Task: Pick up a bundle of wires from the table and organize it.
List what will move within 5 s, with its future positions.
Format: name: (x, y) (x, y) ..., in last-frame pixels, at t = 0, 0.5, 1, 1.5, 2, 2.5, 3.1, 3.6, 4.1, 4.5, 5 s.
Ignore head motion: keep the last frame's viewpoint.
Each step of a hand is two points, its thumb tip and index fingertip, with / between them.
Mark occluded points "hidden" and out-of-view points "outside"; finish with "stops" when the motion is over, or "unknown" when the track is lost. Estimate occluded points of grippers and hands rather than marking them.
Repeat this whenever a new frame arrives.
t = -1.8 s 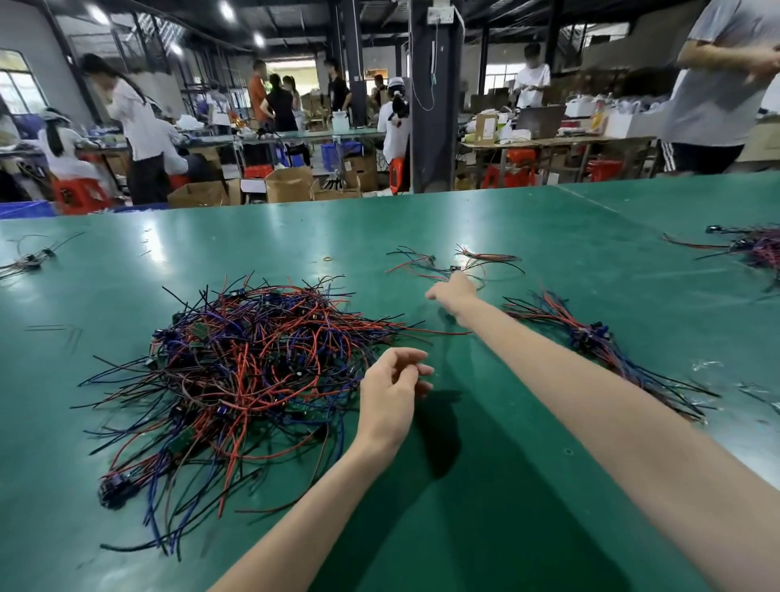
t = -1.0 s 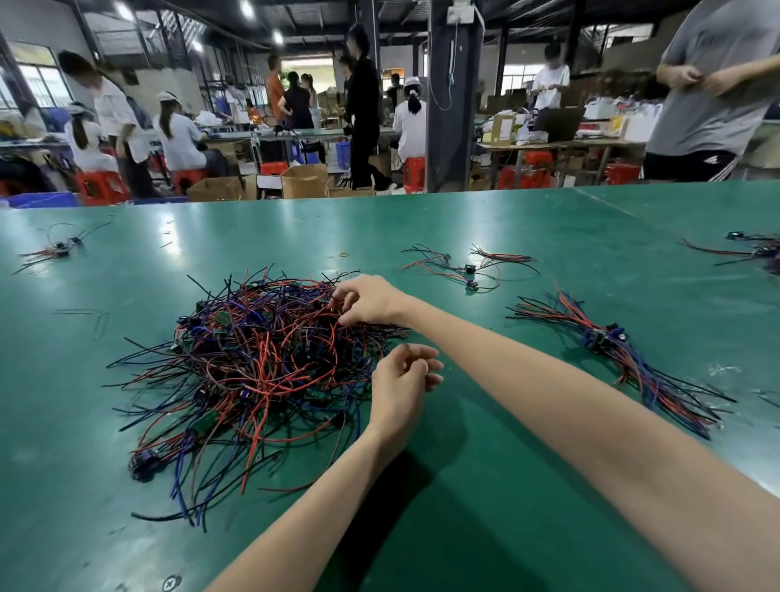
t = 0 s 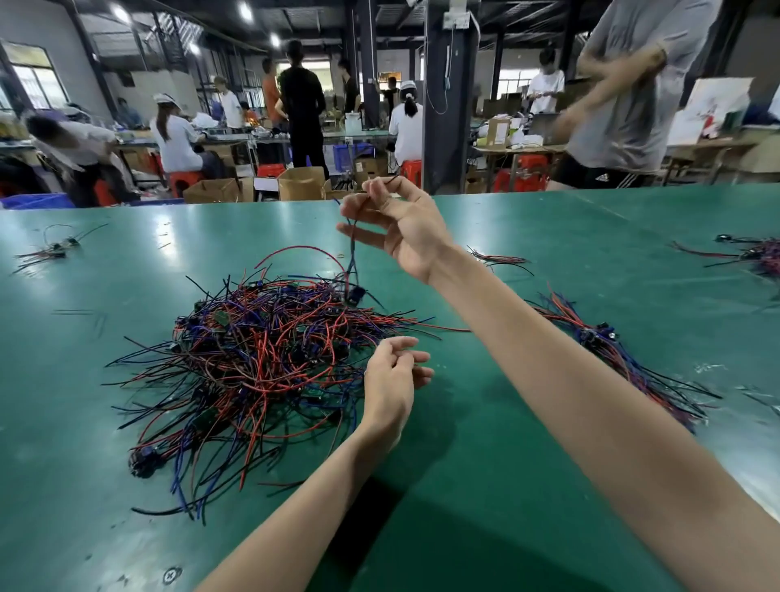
small circuit module with red and black wires: (355, 294) (416, 340) (411, 335) (401, 325) (407, 322) (434, 344) (449, 339) (459, 342) (475, 362) (475, 364) (476, 350)
loose blue and black wire pair: hidden (388, 349) (391, 341) (433, 408) (433, 408) (433, 408) (433, 408) (433, 408) (438, 383) (446, 380) (445, 356)
left hand: (403, 355)/(417, 343) (409, 331)/(422, 329) (401, 321)/(407, 321) (403, 322)/(403, 313) (393, 313)/(412, 317) (426, 334)/(427, 330) (441, 367)/(442, 340) (447, 365)/(441, 354) (439, 384)/(441, 365) (420, 372)/(436, 363) (417, 357)/(432, 350)
right hand: (367, 189)/(365, 196) (441, 257)/(438, 260) (424, 386)/(415, 355) (478, 314)/(468, 316) (458, 358)/(446, 358) (428, 331)/(425, 325) (448, 319)/(453, 323) (448, 326)/(447, 323) (471, 350)/(458, 349) (470, 354)/(457, 352) (461, 340)/(459, 338)

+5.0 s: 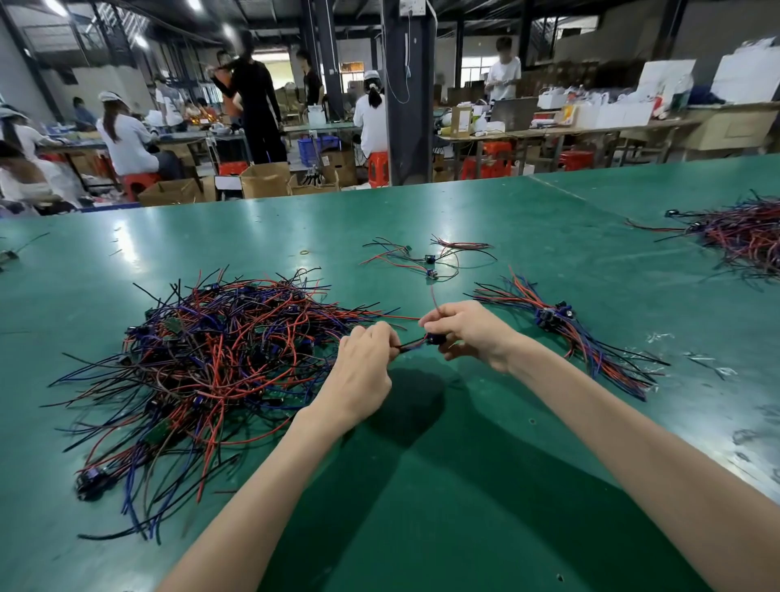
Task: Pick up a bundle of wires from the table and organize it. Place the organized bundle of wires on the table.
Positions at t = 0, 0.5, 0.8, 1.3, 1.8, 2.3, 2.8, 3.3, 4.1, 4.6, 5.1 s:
small circuit module with red and black wires: (435, 338) (405, 306) (394, 305) (380, 305) (429, 259) stops
loose blue and black wire pair: (403, 347) (387, 317) (378, 341) (400, 338) hidden hidden hidden hidden hidden hidden hidden
single thin black wire: hidden hidden hidden hidden hidden (327, 318) (290, 251) (388, 305) hidden hidden hidden
small circuit module with red, blue and black wires: hidden hidden hidden hidden hidden hidden hidden hidden hidden (291, 302) (298, 225)
left hand: (380, 350)/(394, 342) (381, 321)/(386, 324) (375, 318)/(383, 315) (380, 322)/(377, 316) (394, 343)/(398, 335) (388, 362)/(405, 355) (388, 364)/(404, 358) (384, 351)/(394, 340) (381, 371)/(395, 354) (377, 362)/(390, 347) (378, 357)/(389, 348)
right hand: (422, 329)/(420, 327) (401, 316)/(396, 326) (385, 333)/(374, 319) (381, 337)/(389, 355) (417, 227)/(426, 255) (328, 319)/(321, 315) (316, 258)/(310, 246) (404, 294)/(392, 282) (301, 295)/(282, 293) (297, 301)/(286, 295) (274, 219)/(286, 227)

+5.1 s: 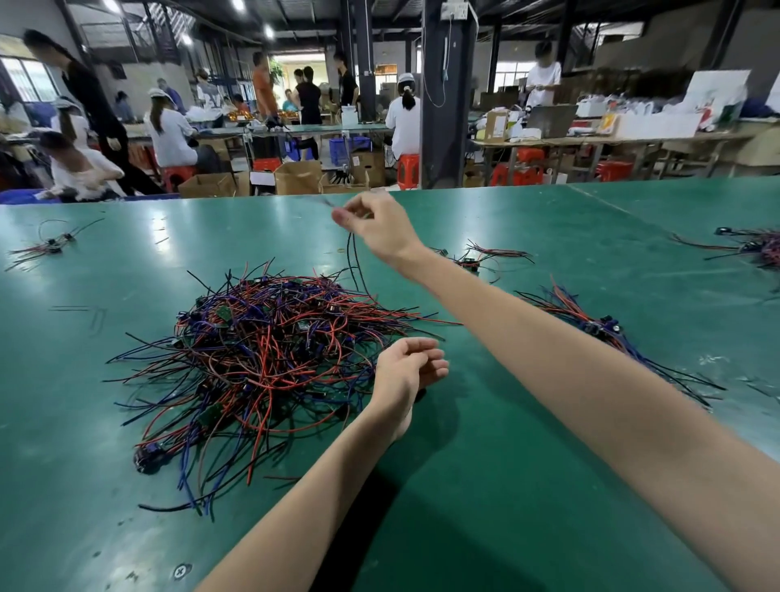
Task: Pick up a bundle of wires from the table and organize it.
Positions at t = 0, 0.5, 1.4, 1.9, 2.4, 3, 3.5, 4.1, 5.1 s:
small circuit module with red, blue and black wires: (355, 222) (419, 274) (464, 351) (464, 367) (464, 368) (461, 368) (445, 370) (450, 374) (454, 391)
left hand: (424, 357)/(436, 349) (419, 341)/(436, 340) (463, 369)/(466, 364) (465, 355)/(466, 369) (465, 357)/(470, 369) (464, 352)/(478, 357) (455, 351)/(454, 358) (458, 359)/(457, 361) (468, 371)/(469, 376)
right hand: (333, 215)/(343, 223) (416, 274)/(417, 272) (461, 336)/(457, 339) (451, 340)/(455, 346) (452, 341)/(462, 342) (455, 336)/(470, 340) (451, 331)/(455, 336) (456, 330)/(460, 330) (508, 316)/(499, 323)

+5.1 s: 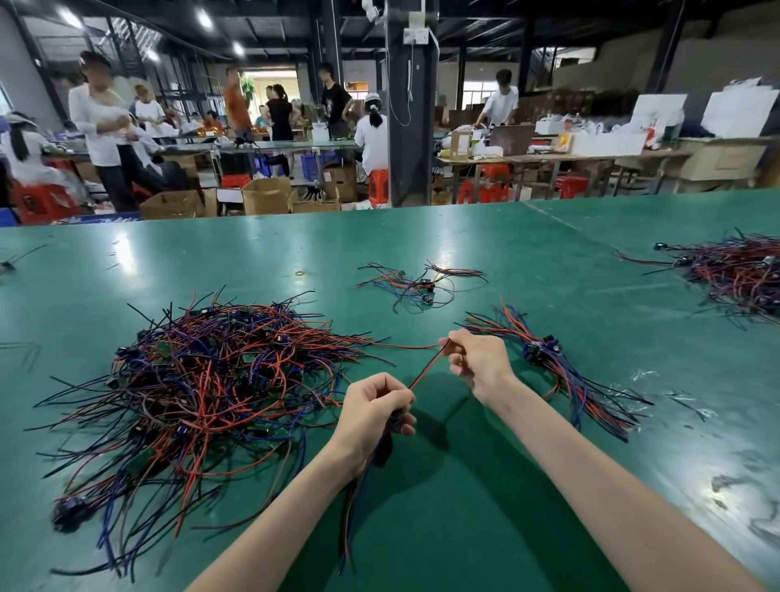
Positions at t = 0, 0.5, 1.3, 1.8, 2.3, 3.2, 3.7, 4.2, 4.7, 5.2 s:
small circuit module with red, blue and black wires: (395, 419) (395, 418) (397, 424) (394, 425) (396, 427) (387, 413) (373, 384) (382, 379) (378, 369) (373, 367)
left hand: (406, 399)/(405, 405) (408, 401)/(408, 406) (413, 401)/(411, 409) (411, 401)/(409, 408) (414, 406)/(416, 414) (399, 388)/(400, 396) (377, 360)/(380, 367) (384, 375)/(388, 360) (391, 382)/(387, 357) (390, 383)/(385, 368)
right hand: (449, 339)/(440, 347) (454, 341)/(454, 348) (456, 337)/(456, 346) (461, 335)/(461, 341) (461, 337)/(462, 339) (436, 335)/(432, 354) (368, 407)/(374, 410) (378, 401)/(379, 407) (383, 394)/(378, 407) (383, 396)/(373, 404)

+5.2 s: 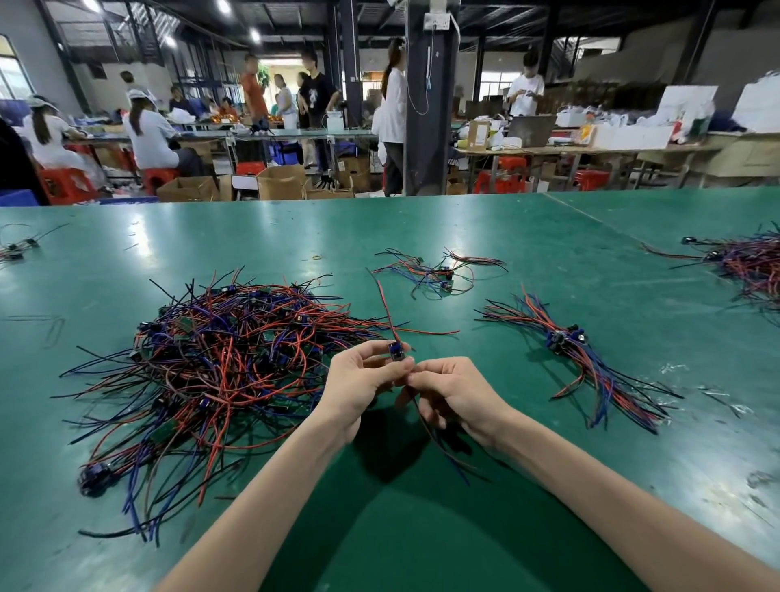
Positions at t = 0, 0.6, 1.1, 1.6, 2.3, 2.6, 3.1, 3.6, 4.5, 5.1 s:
small circuit module with red, blue and black wires: (397, 349) (404, 352) (391, 347) (386, 323) (347, 312) (362, 310) (388, 355) (366, 339) (351, 313) (341, 318)
left hand: (414, 366)/(410, 351) (417, 366)/(410, 349) (403, 362)/(398, 347) (399, 335)/(393, 322) (363, 318)/(354, 308) (380, 318)/(371, 307) (393, 361)/(391, 347) (379, 344)/(371, 337) (367, 316)/(360, 308) (357, 323)/(345, 315)
right hand: (406, 379)/(397, 387) (408, 379)/(400, 389) (413, 407)/(409, 417) (425, 393)/(423, 404) (431, 405)/(417, 408) (440, 402)/(430, 407) (430, 397)/(429, 384) (423, 407)/(429, 389) (441, 397)/(428, 392) (428, 406)/(414, 393)

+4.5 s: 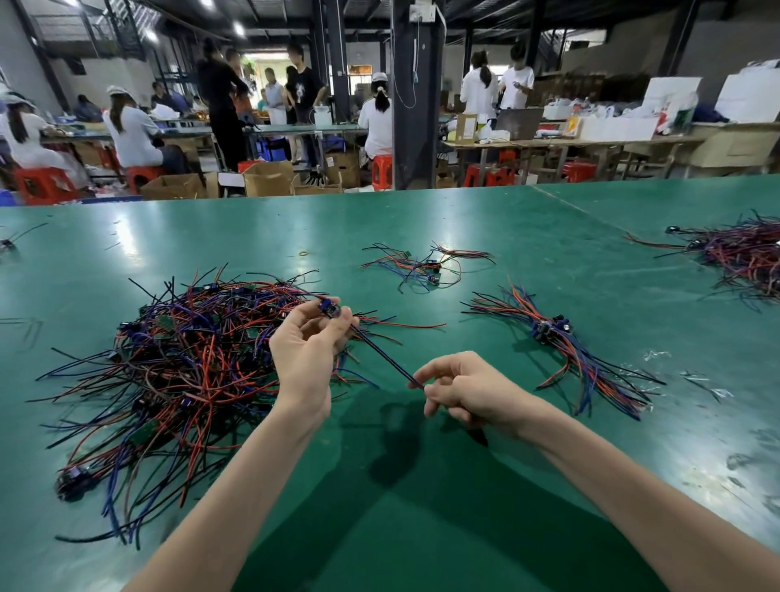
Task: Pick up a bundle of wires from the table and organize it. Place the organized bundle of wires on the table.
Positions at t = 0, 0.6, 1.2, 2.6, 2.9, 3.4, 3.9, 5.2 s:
small circuit module with red, blue and black wires: (329, 308) (319, 314) (391, 344) (544, 334) (526, 339) stops
small circuit module with red, blue and black wires: hidden hidden hidden hidden hidden (268, 302) (267, 277) (389, 291)
left hand: (347, 311)/(339, 303) (337, 318)/(325, 310) (408, 357)/(400, 343) (420, 388)/(436, 386) (376, 342)/(390, 335) (277, 315)/(277, 306) (269, 264)/(263, 266) (398, 299)/(398, 283)
right hand: (424, 390)/(411, 386) (410, 399)/(396, 388) (402, 374)/(399, 381) (502, 342)/(505, 325) (474, 372)/(452, 362) (466, 370)/(443, 362) (467, 369)/(445, 363) (432, 358)/(428, 359)

